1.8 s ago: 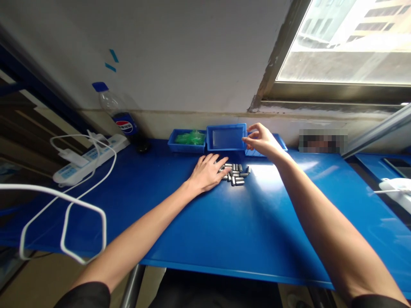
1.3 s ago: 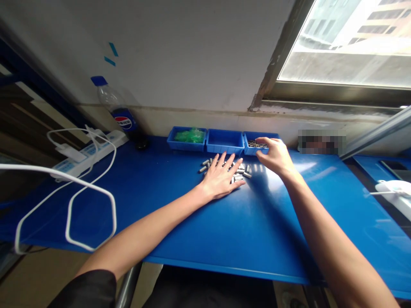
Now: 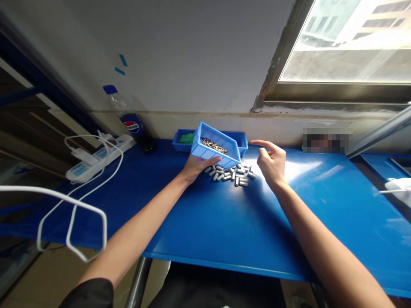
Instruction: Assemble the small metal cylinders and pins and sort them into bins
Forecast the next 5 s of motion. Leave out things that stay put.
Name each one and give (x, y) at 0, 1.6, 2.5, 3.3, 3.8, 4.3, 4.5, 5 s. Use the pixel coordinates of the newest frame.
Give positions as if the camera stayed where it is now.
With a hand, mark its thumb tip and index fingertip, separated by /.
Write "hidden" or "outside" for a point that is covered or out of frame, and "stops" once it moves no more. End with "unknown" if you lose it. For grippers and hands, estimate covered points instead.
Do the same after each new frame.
blue plastic bin: (216, 147) (235, 151) (254, 139) (268, 144) stops
pile of small metal pins: (214, 145) (238, 175) (235, 171) stops
left hand: (222, 157)/(217, 140) (242, 167)/(229, 133) (241, 138)/(233, 118) (237, 163)/(236, 149) (237, 163)/(236, 150) (239, 162)/(238, 151) (239, 163)/(238, 151) (231, 160)/(234, 151)

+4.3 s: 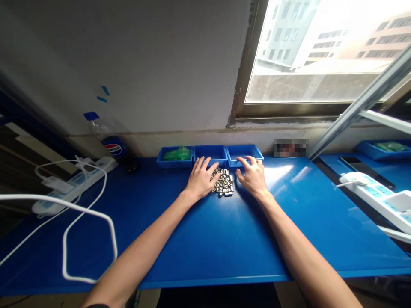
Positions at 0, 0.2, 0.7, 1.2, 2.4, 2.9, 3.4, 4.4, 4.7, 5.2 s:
blue plastic bin: (176, 157) (176, 157) (176, 157) (176, 157) (191, 157) (219, 164) (217, 165) (180, 160) (165, 155) (170, 157)
bunch of small green plastic bags: (178, 154) (178, 154) (178, 154) (178, 154) (202, 159) hidden hidden (203, 191) stops
left hand: (220, 174)/(219, 163) (220, 174)/(219, 164) (213, 173)/(215, 164) (180, 173)/(182, 177) (206, 175)/(188, 152) (219, 182)/(212, 147) (219, 182)/(216, 151) (182, 157)/(173, 145) (164, 154)/(156, 146) (179, 168)/(181, 157)
right hand: (240, 169)/(238, 159) (239, 169)/(237, 158) (235, 166)/(232, 154) (187, 165)/(185, 160) (206, 170)/(201, 156) (238, 163)/(217, 159) (235, 168)/(227, 165) (209, 176)/(206, 168) (178, 172)/(180, 168) (186, 165)/(181, 163)

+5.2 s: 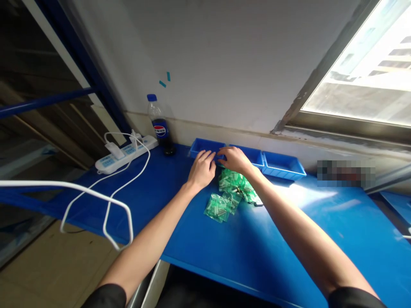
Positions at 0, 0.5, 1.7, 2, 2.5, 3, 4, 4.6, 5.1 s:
bunch of small green plastic bags: (231, 192) (231, 192) (242, 189) (242, 191) (241, 191) (235, 194) stops
small green plastic bag: hidden hidden hidden hidden hidden hidden hidden (262, 167) (253, 167)
left hand: (215, 163)/(219, 152) (227, 165)/(229, 157) (245, 178)/(251, 175) (246, 180)/(249, 180) (245, 178)/(245, 179) (244, 175)/(242, 178) (223, 156)/(226, 150) (250, 174)/(254, 176) (246, 170)/(250, 173)
right hand: (220, 161)/(215, 158) (262, 164)/(258, 163) (259, 181)/(256, 167) (257, 179)/(250, 174) (253, 178)/(250, 166) (257, 176)/(252, 172) (263, 177)/(258, 182) (271, 175)/(270, 169) (268, 176)/(264, 168)

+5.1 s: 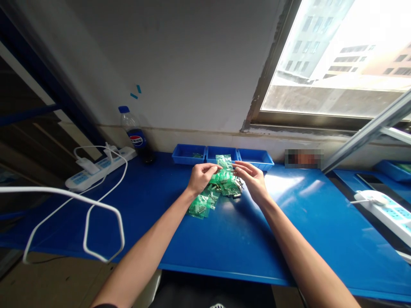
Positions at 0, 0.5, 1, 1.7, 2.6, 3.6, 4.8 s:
small green plastic bag: (224, 163) (195, 160) hidden hidden hidden hidden hidden
small green plastic bag: hidden hidden hidden hidden (214, 178) (198, 151) hidden
left hand: (218, 166)/(222, 168) (201, 160)/(206, 159) (212, 165)/(217, 167) (220, 166)/(215, 172) (216, 167)/(218, 171) (200, 153)/(201, 156) (228, 182)/(223, 184)
right hand: (237, 169)/(235, 163) (228, 178)/(228, 168) (229, 174)/(230, 166) (231, 174)/(234, 162) (232, 186)/(229, 183) (233, 175)/(234, 166) (235, 172)/(237, 164)

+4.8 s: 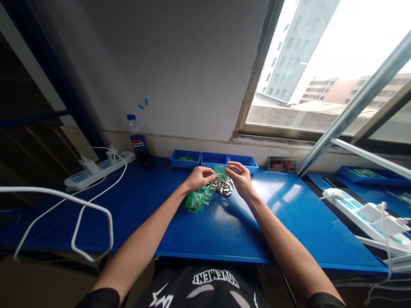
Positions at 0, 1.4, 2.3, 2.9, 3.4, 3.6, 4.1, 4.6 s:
bunch of small green plastic bags: (200, 196) (201, 187) stops
small green plastic bag: hidden hidden (215, 171) (187, 158) hidden hidden hidden hidden
left hand: (220, 178)/(216, 180) (195, 198)/(200, 181) (216, 177)/(213, 173) (203, 169)/(200, 169) (204, 181)/(204, 178) (208, 174)/(206, 172) (214, 173)/(209, 175) (199, 156)/(200, 162)
right hand: (226, 169)/(227, 164) (230, 167)/(229, 168) (222, 174)/(222, 169) (227, 169)/(226, 169) (225, 169)/(225, 170) (221, 174)/(219, 171) (220, 175)/(217, 173) (228, 166)/(223, 170)

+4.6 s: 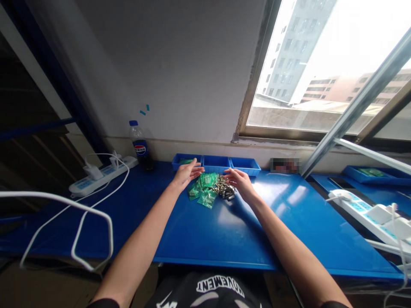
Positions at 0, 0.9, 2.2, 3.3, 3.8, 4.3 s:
bunch of small green plastic bags: (205, 188) (205, 188) (205, 188) (205, 188) (205, 188) (209, 179)
small green plastic bag: hidden (207, 199) (207, 198) (213, 181) (197, 160) hidden
left hand: (201, 159)/(202, 165) (215, 178)/(211, 172) (213, 192)/(207, 186) (217, 180)/(211, 181) (198, 159)/(201, 167) (209, 188)/(209, 174)
right hand: (230, 169)/(225, 172) (219, 179)/(217, 180) (227, 171)/(225, 176) (219, 181)/(218, 180) (225, 173)/(223, 175) (225, 173)/(223, 176)

